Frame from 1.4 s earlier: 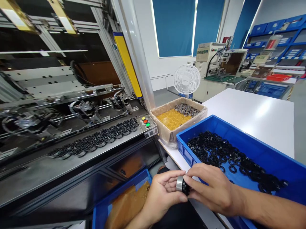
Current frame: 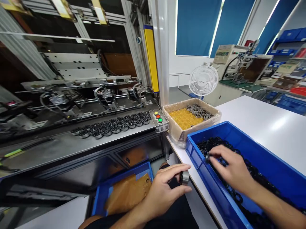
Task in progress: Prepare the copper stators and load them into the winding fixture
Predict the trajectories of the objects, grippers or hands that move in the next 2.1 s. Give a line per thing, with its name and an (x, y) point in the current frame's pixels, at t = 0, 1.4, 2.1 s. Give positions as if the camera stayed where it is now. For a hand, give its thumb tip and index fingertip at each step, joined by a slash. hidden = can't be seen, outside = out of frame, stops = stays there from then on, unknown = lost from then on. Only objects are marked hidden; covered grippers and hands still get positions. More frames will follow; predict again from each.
silver stator core: (185, 177) (189, 188) (195, 198)
black plastic insulator ring: (208, 158) (195, 191) (196, 203)
left hand: (193, 190)/(191, 169) (200, 213)/(198, 179) (195, 214)/(204, 186)
right hand: (214, 156)/(211, 155) (203, 197)/(194, 187) (199, 208)/(192, 185)

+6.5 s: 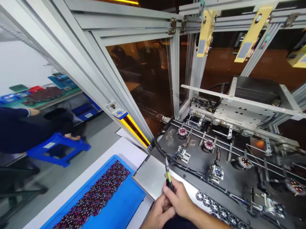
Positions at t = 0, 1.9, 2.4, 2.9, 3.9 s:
green and black cutting pliers: (168, 176) (178, 167) (195, 158) (196, 157) (239, 180)
right hand: (163, 186)/(162, 186) (178, 170)/(175, 160) (198, 154)/(196, 154) (201, 151)/(197, 151) (246, 180)/(240, 178)

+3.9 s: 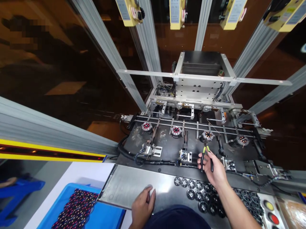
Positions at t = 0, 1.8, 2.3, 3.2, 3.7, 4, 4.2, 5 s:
green and black cutting pliers: (206, 152) (248, 167) (210, 192) (164, 187) stops
left hand: (154, 192)/(152, 189) (154, 194)/(151, 190) (157, 199)/(156, 196) (142, 196)/(144, 189) (142, 133)/(145, 124) (146, 132)/(148, 125) (148, 130)/(149, 125) (150, 125)/(150, 121)
right hand: (207, 152)/(204, 151) (260, 173)/(250, 166) (224, 223)/(202, 195) (198, 193)/(192, 182) (180, 132)/(175, 128) (178, 133)/(177, 130) (178, 134)/(176, 131) (175, 130)/(177, 129)

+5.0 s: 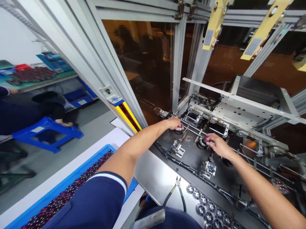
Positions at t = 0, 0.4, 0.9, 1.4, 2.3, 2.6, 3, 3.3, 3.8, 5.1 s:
red wire wound stator: (179, 126) (176, 124) (150, 172) (154, 172) stops
red wire wound stator: (208, 139) (183, 186) (160, 175) stops
copper wire wound stator: (237, 162) (237, 162) (237, 162) (237, 162) (236, 162) (237, 162) (277, 194) (299, 225) (275, 217) (149, 179)
copper wire wound stator: (281, 186) (281, 186) (281, 186) (281, 186) (275, 185) (274, 185) (272, 183) (273, 184) (275, 184) (156, 184)
left hand: (181, 128)/(182, 124) (183, 126)/(182, 123) (151, 177)/(153, 178) (202, 166)/(205, 157) (232, 165)/(235, 160) (237, 165)/(238, 161) (270, 194)/(274, 192) (280, 220)/(301, 228) (261, 219)/(278, 220) (145, 196)/(142, 183)
right hand: (204, 141)/(206, 142) (185, 193)/(181, 191) (154, 183)/(156, 176) (292, 205)/(285, 197) (271, 188)/(270, 182) (271, 187)/(270, 182) (271, 187)/(270, 183) (270, 186)/(271, 184) (272, 184)/(273, 183) (191, 199)/(189, 192)

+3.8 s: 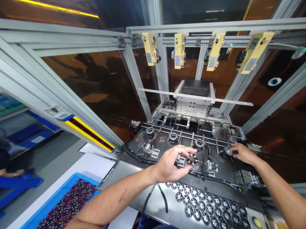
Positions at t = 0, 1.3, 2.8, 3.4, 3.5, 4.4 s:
copper wire wound stator: (192, 159) (126, 188) stops
copper wire wound stator: (230, 151) (133, 190) stops
unwound black and silver stator: hidden (167, 181) (132, 209) (141, 145) (146, 128) (151, 130)
left hand: (190, 166)/(188, 158) (119, 203)/(115, 192) (125, 223)/(139, 199) (128, 182)/(131, 169) (126, 177)/(127, 169) (125, 181)/(124, 175)
right hand: (229, 152)/(230, 151) (169, 190)/(167, 184) (136, 213)/(135, 222) (141, 148)/(144, 154) (145, 132)/(148, 136) (147, 132)/(149, 131)

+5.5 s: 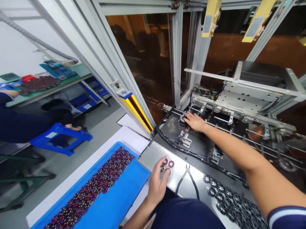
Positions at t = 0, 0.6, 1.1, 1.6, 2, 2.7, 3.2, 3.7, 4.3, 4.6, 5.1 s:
unwound black and silver stator: hidden (213, 193) (200, 196) (195, 197) (201, 215) (209, 128) (208, 131) (207, 131) (210, 129) stops
unwound black and silver stator: hidden hidden hidden hidden hidden (207, 180) (204, 181) (198, 175) (191, 167) (204, 192) (224, 222)
left hand: (167, 170)/(166, 159) (192, 192)/(193, 186) (198, 200)/(199, 189) (193, 206)/(195, 191) outside/(206, 208) (205, 195)/(209, 186) (204, 191)/(203, 184) (199, 180)/(199, 173) (190, 174)/(189, 163) (207, 206)/(199, 185) outside/(231, 215)
right hand: (185, 125)/(183, 119) (215, 202)/(210, 199) (201, 203)/(196, 194) (199, 209)/(196, 204) outside (208, 130)/(207, 128) (207, 132)/(206, 130) (205, 132)/(205, 130) (216, 136)/(207, 131) (214, 203)/(205, 190) (237, 228)/(226, 227)

